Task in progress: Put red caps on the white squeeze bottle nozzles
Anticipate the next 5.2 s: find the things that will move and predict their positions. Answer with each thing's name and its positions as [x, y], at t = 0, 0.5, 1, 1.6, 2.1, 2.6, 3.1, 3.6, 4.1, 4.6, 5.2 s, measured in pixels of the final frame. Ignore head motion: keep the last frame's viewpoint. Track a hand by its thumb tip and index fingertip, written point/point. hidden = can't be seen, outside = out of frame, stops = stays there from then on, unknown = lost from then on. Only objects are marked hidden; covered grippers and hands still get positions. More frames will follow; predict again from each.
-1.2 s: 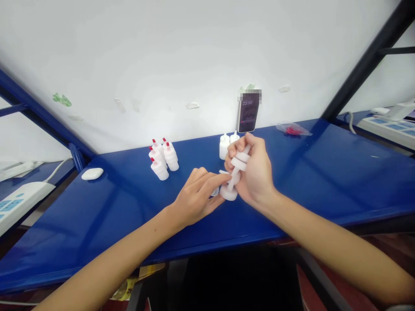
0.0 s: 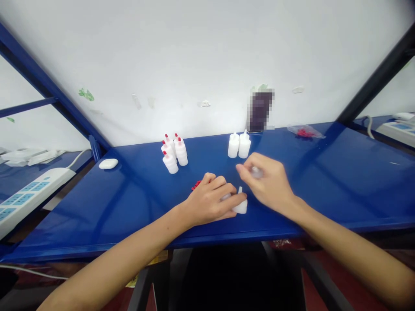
white nozzle lid: [241, 207] [239, 199] [240, 198] [219, 193] stops
white nozzle lid: [222, 186] [222, 186] [222, 186] [222, 186] [222, 186] [222, 186] [222, 186] [218, 180] [211, 167] [216, 171] [226, 177]
white nozzle lid: [257, 172] [263, 176] [268, 180] [270, 193] [262, 201] [253, 172] [243, 172] [237, 184] [225, 181] stops
white nozzle lid: [250, 177] [252, 180] [249, 177] [245, 182] [235, 183] [234, 185] [223, 185] stops
white nozzle lid: [241, 201] [240, 196] [240, 194] [221, 189] stops
left hand: [241, 205]/[242, 195] [240, 208]/[249, 202] [240, 205]/[243, 197] [226, 200]/[236, 193] [243, 195]/[245, 172] [247, 199]/[239, 178] [221, 194]/[224, 176] [221, 187]/[222, 177] [213, 175]/[215, 162] [222, 180]/[220, 166] [225, 184]/[222, 167]
right hand: [237, 166]/[249, 177] [249, 181]/[248, 183] [255, 176]/[260, 184] [250, 190]/[258, 198] [246, 200]/[259, 207] [250, 174]/[253, 173] [244, 168]/[247, 168] [238, 183]/[241, 181] [225, 179]/[225, 178] [218, 187]/[219, 176] [220, 192]/[215, 166]

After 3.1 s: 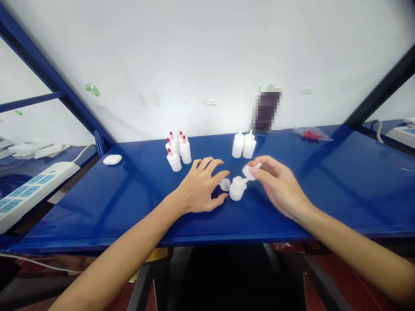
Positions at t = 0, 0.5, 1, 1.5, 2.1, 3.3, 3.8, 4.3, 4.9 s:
white nozzle lid: [235, 194] [235, 194] [235, 194] [235, 194] [235, 194] [235, 194] [235, 194] [235, 194] [228, 190]
white nozzle lid: [225, 185] [223, 179] [216, 166] [222, 170] [232, 176] stops
white nozzle lid: [250, 172] [243, 184] [231, 180] stops
left hand: [226, 194]/[229, 175] [226, 187]/[226, 176] [218, 174]/[221, 160] [227, 180]/[226, 165] [230, 183]/[228, 166] unknown
right hand: [251, 169]/[253, 168] [244, 183]/[247, 182] [231, 179]/[231, 177] [223, 186]/[224, 176] [225, 192]/[221, 165] [217, 180]/[209, 180] [225, 153]/[224, 160] [228, 166]/[230, 170] [227, 163]/[233, 172]

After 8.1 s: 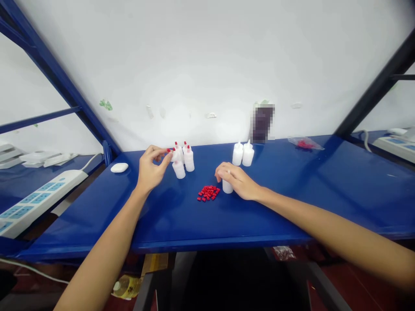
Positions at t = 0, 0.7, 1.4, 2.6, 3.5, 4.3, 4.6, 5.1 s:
white nozzle lid: [228, 177] [230, 178] [229, 170] [225, 174] hidden hidden [199, 172] [192, 177]
small red cap: hidden hidden hidden hidden [222, 168] [200, 170] [192, 170] [190, 170]
left hand: [172, 152]/[171, 152] [176, 157]/[176, 156] [214, 187]/[215, 184] [217, 189]/[218, 190] [227, 172]/[225, 169] [225, 177]/[225, 176] [199, 175]/[200, 172] [194, 179]/[196, 176]
right hand: [219, 171]/[220, 183] [220, 177]/[220, 182] [220, 171]/[220, 172] [218, 176]/[220, 177] [221, 166]/[226, 178] [218, 173]/[224, 183] [220, 168]/[224, 177] [219, 171]/[222, 180]

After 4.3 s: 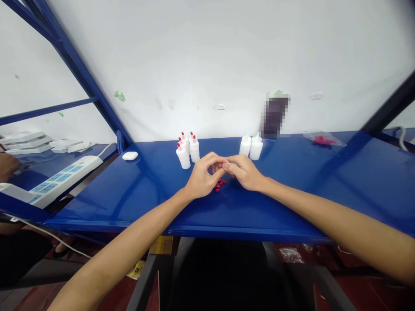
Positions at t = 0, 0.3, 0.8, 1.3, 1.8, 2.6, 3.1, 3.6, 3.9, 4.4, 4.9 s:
white nozzle lid: hidden [202, 163] [196, 168] [193, 165] hidden hidden hidden hidden hidden hidden hidden
white nozzle lid: hidden hidden hidden [231, 167] [226, 166] [216, 159] [195, 160] stops
small red cap: [203, 160] [196, 160] [194, 160] [193, 160] hidden hidden hidden hidden hidden hidden hidden
small red cap: hidden hidden hidden hidden [218, 165] [205, 155] [194, 155] stops
left hand: [228, 168]/[229, 167] [203, 165]/[204, 163] [197, 170]/[200, 167] [204, 172]/[208, 170] [218, 169]/[219, 167] [209, 162]/[210, 159] [193, 158]/[194, 153] [194, 158]/[194, 151] [202, 165]/[206, 162] [215, 176]/[218, 177] [218, 168]/[222, 166]
right hand: [221, 164]/[227, 174] [223, 159]/[228, 169] [223, 162]/[226, 172] [225, 159]/[228, 174] [222, 169]/[227, 175] [219, 165]/[216, 159] [220, 167]/[219, 166] [220, 169]/[219, 169] [224, 166]/[218, 168] [224, 162]/[222, 172] [224, 161]/[225, 174]

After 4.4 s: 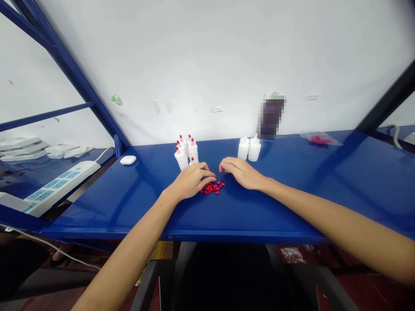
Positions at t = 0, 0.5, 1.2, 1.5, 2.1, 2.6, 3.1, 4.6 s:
white nozzle lid: hidden hidden hidden hidden hidden [233, 167] [263, 133] [254, 140]
white nozzle lid: hidden [227, 172] [226, 173] [210, 166] [184, 153] [187, 154] hidden hidden
small red cap: hidden [219, 166] [219, 167] [207, 161] [186, 150] hidden hidden hidden
left hand: [215, 178]/[217, 179] [217, 170]/[221, 168] [218, 170]/[222, 170] [220, 174]/[224, 171] [190, 155]/[191, 151] [190, 158]/[191, 150] [204, 169]/[209, 166] [224, 193]/[226, 184]
right hand: [223, 164]/[221, 174] [223, 163]/[224, 176] [219, 165]/[216, 167] [216, 171]/[215, 167] [223, 161]/[219, 157] [219, 170]/[221, 168] [264, 131]/[264, 127] [257, 139]/[256, 135]

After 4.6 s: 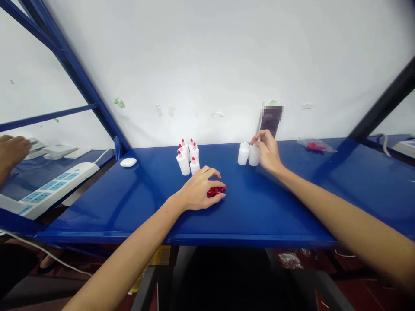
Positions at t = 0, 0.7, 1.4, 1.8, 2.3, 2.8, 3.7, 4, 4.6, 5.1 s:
stack of white nozzle lids: [243, 154] [240, 171] [238, 175] [236, 177] [239, 178] [236, 179] [238, 175] [236, 174] [230, 170] [232, 167]
white nozzle lid: hidden [241, 161] [239, 166] [236, 167] [239, 169] [194, 153] [193, 162] stops
small red cap: hidden hidden [236, 158] [236, 159] [213, 151] [193, 145] [192, 156] stops
left hand: [225, 196]/[226, 188] [226, 195]/[228, 195] [236, 160]/[238, 159] [235, 159]/[238, 158] [237, 164]/[240, 153] [193, 146]/[193, 146] [226, 192]/[221, 186] [222, 185]/[220, 185] [224, 185]/[225, 187] [224, 177]/[225, 178]
right hand: [256, 145]/[255, 141] [239, 162]/[234, 163] [237, 155]/[230, 169] [237, 154]/[231, 171] [233, 158]/[233, 174] [228, 159]/[229, 173] [233, 163]/[232, 174] [232, 156]/[228, 170] [225, 161]/[224, 169] [224, 161]/[228, 170]

